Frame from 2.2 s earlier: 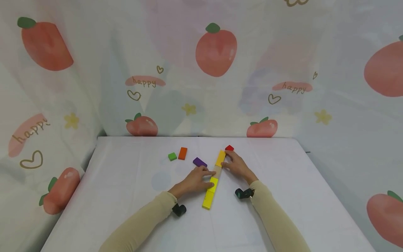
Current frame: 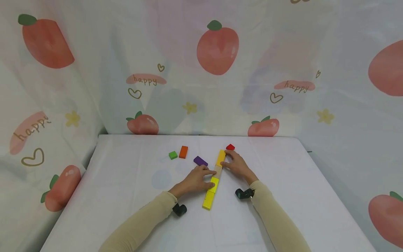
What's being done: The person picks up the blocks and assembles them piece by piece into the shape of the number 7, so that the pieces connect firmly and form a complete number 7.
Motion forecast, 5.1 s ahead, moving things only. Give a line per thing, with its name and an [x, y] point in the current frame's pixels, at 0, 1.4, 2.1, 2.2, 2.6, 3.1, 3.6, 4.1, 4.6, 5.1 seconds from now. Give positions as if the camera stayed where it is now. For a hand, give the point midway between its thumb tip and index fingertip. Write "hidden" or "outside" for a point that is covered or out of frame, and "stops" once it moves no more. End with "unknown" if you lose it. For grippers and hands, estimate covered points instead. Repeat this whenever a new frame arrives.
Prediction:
left hand: [223, 178] [225, 167] stops
right hand: [230, 157] [231, 157] [230, 157] [231, 157] [234, 153] [241, 147] [244, 147] [242, 147] stops

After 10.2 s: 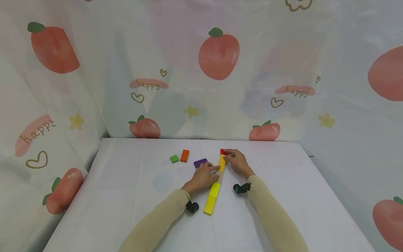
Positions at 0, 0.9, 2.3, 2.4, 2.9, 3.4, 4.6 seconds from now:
purple rectangular block: [200, 162] [200, 162] [200, 162] [200, 162] [201, 162] [200, 163] [207, 155]
left hand: [227, 171] [217, 167] [206, 162] [207, 162] [206, 164] [205, 164] [211, 156]

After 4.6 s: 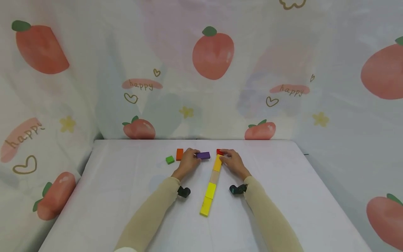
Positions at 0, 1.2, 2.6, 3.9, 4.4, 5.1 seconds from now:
purple rectangular block: [203, 155] [207, 152] [211, 152] stops
left hand: [207, 156] [211, 152] [215, 151] stops

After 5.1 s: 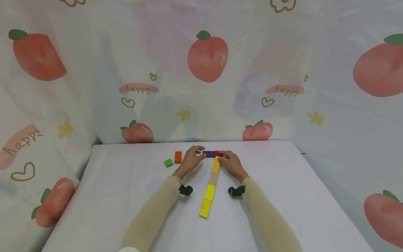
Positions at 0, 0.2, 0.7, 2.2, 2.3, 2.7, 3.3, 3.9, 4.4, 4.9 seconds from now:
left hand: [212, 152] [212, 152] [206, 153] [185, 153] [185, 153] [184, 155] [186, 156] [184, 157] [185, 158] [185, 154]

